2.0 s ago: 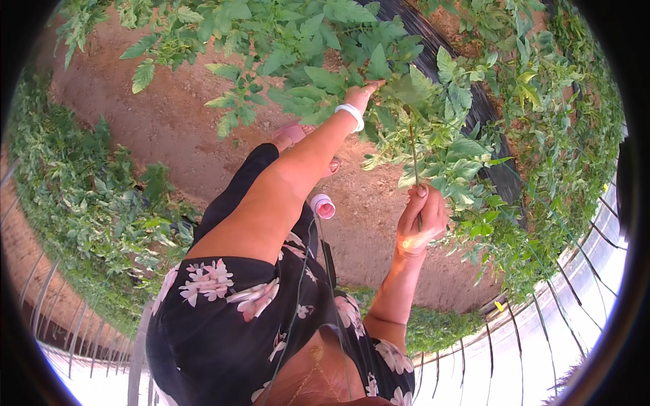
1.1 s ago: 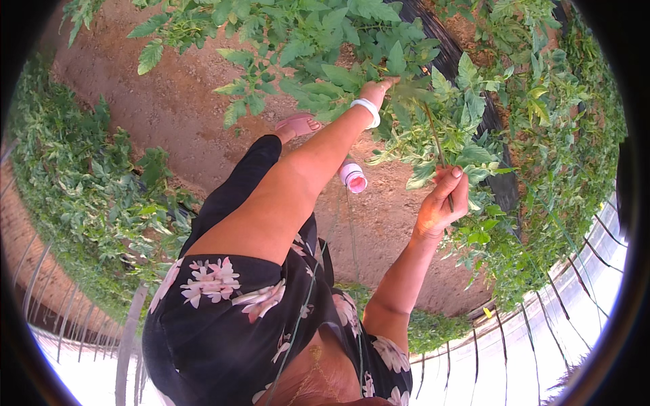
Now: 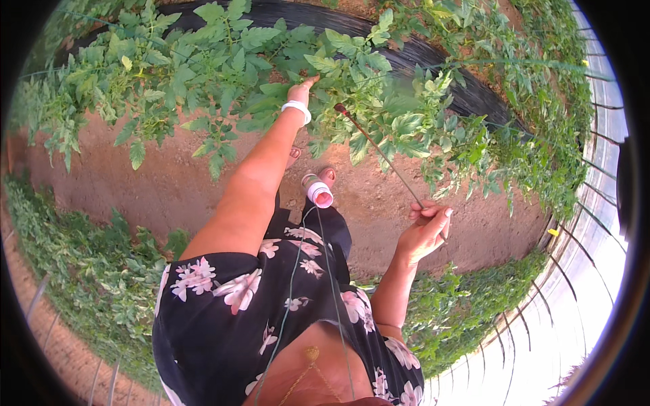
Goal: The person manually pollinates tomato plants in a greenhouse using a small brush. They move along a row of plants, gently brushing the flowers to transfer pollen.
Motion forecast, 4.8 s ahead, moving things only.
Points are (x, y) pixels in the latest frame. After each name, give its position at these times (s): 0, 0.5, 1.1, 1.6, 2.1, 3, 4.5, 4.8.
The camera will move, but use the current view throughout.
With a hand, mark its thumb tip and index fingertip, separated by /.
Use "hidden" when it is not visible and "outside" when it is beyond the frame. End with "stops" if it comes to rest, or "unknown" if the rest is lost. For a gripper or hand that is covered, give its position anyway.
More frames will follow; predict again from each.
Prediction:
long thin brush with red tip: (389, 164) (421, 206) (437, 221) (445, 215) (447, 206) (434, 206) (459, 228) (460, 229)
left hand: (311, 79)/(317, 78) (262, 162)/(254, 158) (409, 116)/(415, 112) (394, 110)/(390, 102) (394, 106)/(388, 101) (386, 87)/(380, 88) (453, 171)/(458, 168) (447, 146)/(439, 142)
right hand: (451, 211)/(426, 216) (461, 248)/(450, 253) (462, 262)/(456, 265) (471, 257)/(466, 260) (476, 249)/(471, 252) (466, 246)/(461, 250) (468, 268)/(465, 271) (467, 270)/(465, 272)

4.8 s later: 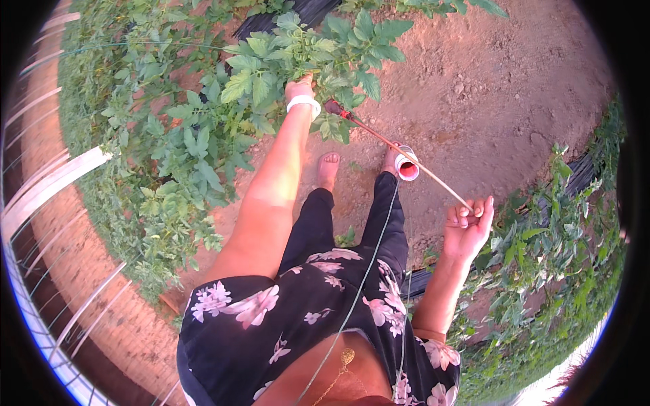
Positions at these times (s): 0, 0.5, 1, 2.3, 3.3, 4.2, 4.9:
long thin brush with red tip: (400, 151) (426, 143) (425, 145) (453, 143) (441, 104) (412, 73) (407, 78)
left hand: (311, 73)/(305, 79) (285, 48)/(285, 57) (298, 56)/(299, 58) (311, 71)/(310, 72) (355, 105)/(358, 92) (344, 98)/(359, 79) (334, 119)/(351, 99)
right hand: (494, 200)/(480, 214) (507, 194)/(496, 207) (506, 194)/(494, 206) (524, 196)/(516, 207) (508, 125)/(493, 138) (445, 73)/(430, 85) (435, 79)/(422, 91)

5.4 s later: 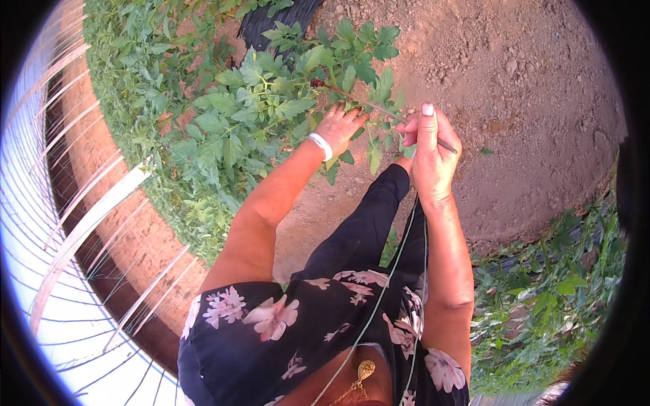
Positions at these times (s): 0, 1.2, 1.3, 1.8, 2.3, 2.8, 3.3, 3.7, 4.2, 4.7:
long thin brush with red tip: (382, 110) (397, 130) (413, 131) (553, 95) hidden hidden hidden hidden hidden hidden
left hand: (347, 137)/(366, 114) (355, 139)/(367, 115) (356, 136)/(364, 111) (356, 68)/(372, 52) outside outside outside outside outside outside
right hand: (427, 108)/(411, 128) (488, 174)/(458, 189) (518, 204)/(482, 213) unknown

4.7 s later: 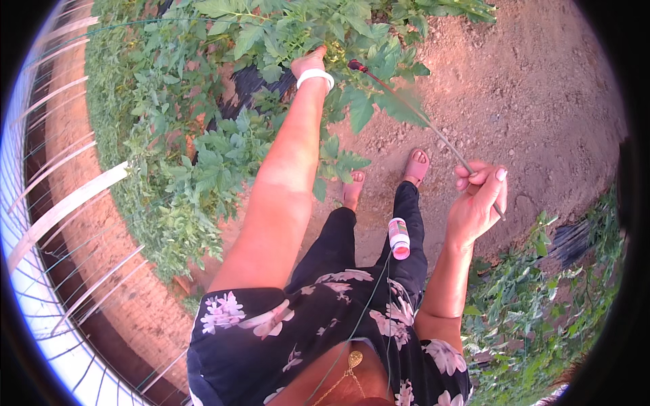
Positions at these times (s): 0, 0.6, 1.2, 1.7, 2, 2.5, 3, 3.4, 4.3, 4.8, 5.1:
long thin brush with red tip: (432, 126) (439, 129) (436, 120) (393, 105) (384, 104) (439, 122) (476, 143) (487, 123) (528, 72) hidden (593, 67)
left hand: (326, 46)/(318, 47) (334, 56)/(326, 63) (346, 87)/(336, 80) (338, 119)/(334, 110) (336, 117)/(334, 108) (350, 151)/(348, 142) (311, 55)/(294, 47) (306, 64)/(309, 57) (304, 69)/(299, 72) (459, 6)/outside outside
right hand: (503, 171)/(476, 180) (513, 180)/(486, 188) (511, 168)/(482, 178) (434, 113)/(419, 130) (416, 103)/(403, 121) (511, 164)/(485, 174) (545, 197)/(521, 203) (561, 188)/(536, 198) (596, 127)/(580, 138) unknown

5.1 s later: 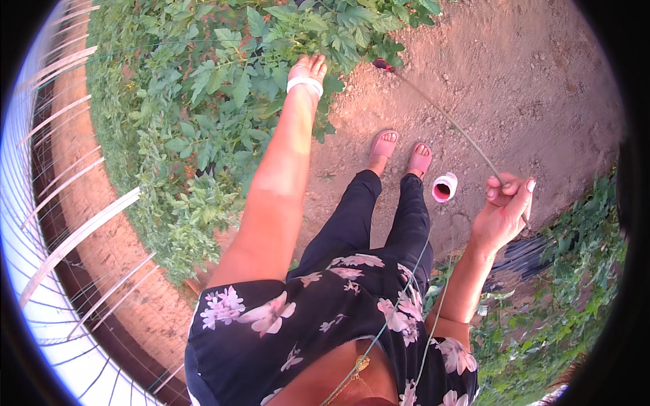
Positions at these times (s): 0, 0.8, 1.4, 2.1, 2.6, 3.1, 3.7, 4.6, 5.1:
long thin brush with red tip: (455, 125) (426, 108) (378, 67) (346, 75) (343, 88) (365, 87) (356, 82) (348, 78) (358, 75)
left hand: (302, 55)/(305, 52) (294, 56)/(292, 52) (286, 24)/(287, 14) (291, 21)/(294, 17) (275, 47)/(273, 42) (292, 48)/(282, 37) (286, 65)/(281, 60) (297, 58)/(298, 56) (298, 42)/(299, 36)
right hand: (532, 183)/(508, 192) (507, 151)/(484, 162) (442, 71)/(422, 91) (404, 83)/(392, 102) (402, 94)/(393, 112) (414, 89)/(411, 110) (314, 100)/(297, 87) (308, 50)/(301, 37) (314, 43)/(310, 28)

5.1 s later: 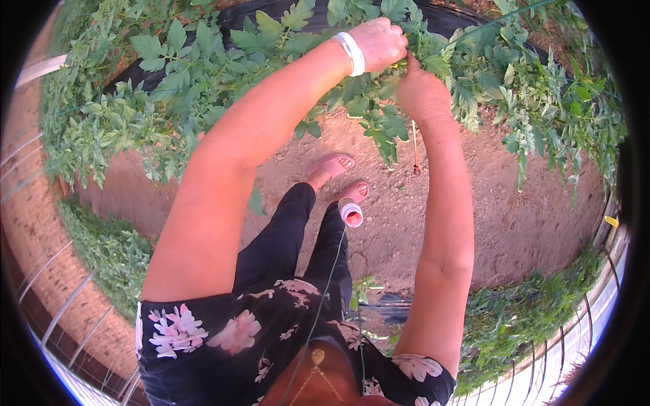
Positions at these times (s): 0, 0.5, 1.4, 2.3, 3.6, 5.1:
long thin brush with red tip: (414, 140) (414, 148) (413, 162) (406, 164) (467, 227) (407, 94)
left hand: (391, 55)/(395, 51) (365, 49)/(364, 47) (373, 57)/(370, 52) (368, 66)/(368, 64) (307, 181)/(307, 167) (302, 218)/(307, 208)

